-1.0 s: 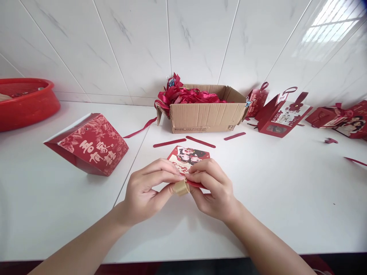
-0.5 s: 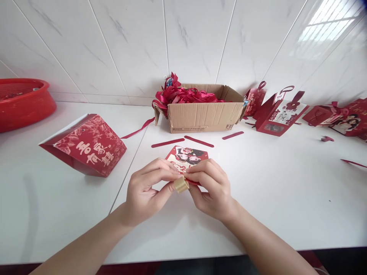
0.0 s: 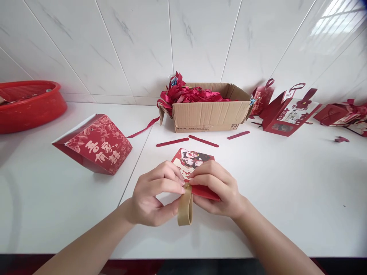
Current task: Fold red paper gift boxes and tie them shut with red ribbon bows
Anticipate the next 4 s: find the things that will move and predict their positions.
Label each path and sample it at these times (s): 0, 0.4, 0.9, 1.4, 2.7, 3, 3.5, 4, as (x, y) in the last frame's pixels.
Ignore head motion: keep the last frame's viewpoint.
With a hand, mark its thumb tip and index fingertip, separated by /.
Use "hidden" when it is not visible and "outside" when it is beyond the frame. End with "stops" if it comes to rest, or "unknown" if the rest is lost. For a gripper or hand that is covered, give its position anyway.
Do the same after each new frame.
red gift box with couple picture and gold loop: (193, 167) (193, 165) (193, 165) (193, 165) (194, 165) (188, 169) (238, 132) (267, 134)
left hand: (184, 197)/(186, 196) (185, 197)/(187, 196) (187, 196)/(189, 195) (187, 196)/(190, 195) (186, 193)/(189, 194) (174, 179)/(174, 180) (167, 161)/(132, 135) (104, 154)/(24, 134)
right hand: (192, 190)/(190, 187) (191, 189)/(189, 185) (191, 189)/(189, 185) (190, 190)/(189, 186) (190, 191)/(189, 186) (186, 190)/(190, 167) (234, 138)/(251, 136) (252, 139)/(293, 129)

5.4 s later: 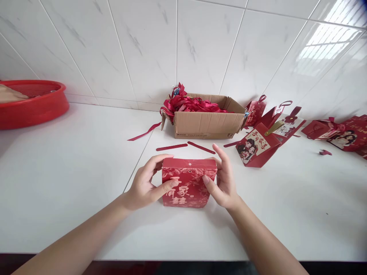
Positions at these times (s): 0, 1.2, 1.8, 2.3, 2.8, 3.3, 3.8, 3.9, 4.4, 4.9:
red floral gift box with gold characters: (187, 183) (183, 164) (187, 171) (197, 180) (195, 177) (194, 177) (192, 177) (191, 177) (187, 177) (188, 178)
left hand: (176, 180)/(173, 158) (176, 177)/(179, 175) (179, 185)/(182, 185) (190, 196)/(197, 202) (189, 196)/(195, 200) (187, 195)/(195, 200) (189, 197)/(195, 201) (192, 201)/(195, 201) (192, 204)/(192, 203) (190, 201)/(191, 204)
right hand: (205, 177)/(213, 146) (196, 175)/(191, 175) (217, 155)/(215, 150) (218, 129)/(229, 114) (215, 134)/(219, 134) (217, 143)/(221, 142) (215, 113)/(222, 123) (209, 103)/(211, 109) (183, 112)/(178, 115) (178, 117)/(170, 115)

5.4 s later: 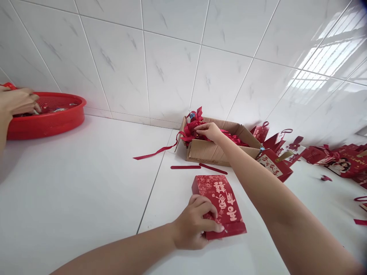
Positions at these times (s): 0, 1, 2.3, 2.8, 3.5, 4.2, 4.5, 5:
red floral gift box with gold characters: (218, 205) (223, 203) (237, 193) (238, 197) (240, 197) (239, 194) stops
red strap loop handle: hidden (249, 170) (262, 187) (256, 190) (260, 193) (261, 195) (262, 194) (257, 202)
left hand: (218, 232)/(220, 231) (214, 221)/(223, 227) (237, 182)/(234, 179) (240, 191)/(242, 187) (241, 192)/(243, 189) (240, 193)/(239, 197) (242, 194)/(238, 200) (249, 195)/(237, 199)
right hand: (196, 132)/(193, 130) (257, 172)/(261, 165) (252, 195)/(260, 195) (249, 197)/(254, 194) (250, 199)/(258, 198) (250, 201)/(259, 201) (253, 200)/(256, 200) (254, 200)/(252, 202)

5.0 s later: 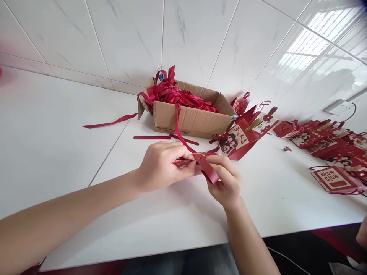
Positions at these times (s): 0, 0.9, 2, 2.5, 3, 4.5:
red floral gift box with gold characters: (189, 160) (201, 151) (199, 150) (200, 150) (200, 151) (188, 162)
red strap loop handle: (208, 169) (211, 170) (210, 167) (208, 171) (211, 173) (233, 151)
left hand: (199, 162)/(186, 167) (194, 169)/(196, 173) (197, 169)/(192, 171) (192, 172)/(190, 176) (196, 173)/(190, 182) (182, 151)/(173, 146)
right hand: (206, 167)/(200, 168) (199, 180)/(200, 173) (206, 167)/(206, 181) (206, 170)/(205, 184) (205, 173)/(202, 185) (219, 154)/(224, 153)

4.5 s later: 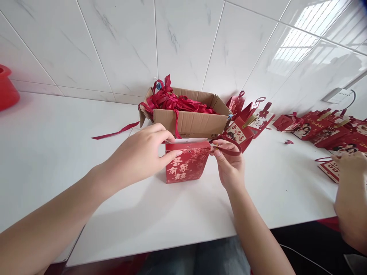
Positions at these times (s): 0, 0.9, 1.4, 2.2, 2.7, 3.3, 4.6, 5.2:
red floral gift box with gold characters: (187, 161) (185, 161) (185, 163) (190, 167) (193, 170) (196, 171) (191, 157) (192, 151)
red strap loop handle: (227, 147) (213, 153) (207, 156) (206, 158) (206, 162) (206, 160) (204, 175) (198, 170)
left hand: (181, 151)/(173, 148) (181, 147)/(184, 128) (181, 148)/(186, 150) (186, 152)/(190, 158) (188, 156)/(191, 163) (189, 162)/(191, 167) (192, 171)/(194, 166) (189, 161)/(191, 161)
right hand: (215, 152)/(219, 150) (201, 160)/(203, 158) (196, 163)/(199, 160) (195, 165)/(196, 162) (197, 164)/(197, 162) (197, 164)/(201, 165) (198, 166)/(200, 170) (193, 167)/(197, 169)

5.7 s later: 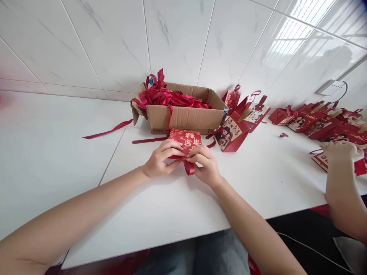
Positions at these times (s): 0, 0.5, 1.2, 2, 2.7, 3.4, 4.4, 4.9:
red strap loop handle: (190, 167) (187, 168) (190, 168) (188, 166) (187, 166) (187, 165) (191, 154) (190, 168)
right hand: (190, 159)/(189, 165) (189, 161)/(188, 167) (189, 161)/(189, 167) (192, 162)/(187, 162) (189, 158)/(184, 162) (190, 162)/(183, 162) (198, 154)/(195, 152) (203, 169)/(192, 170)

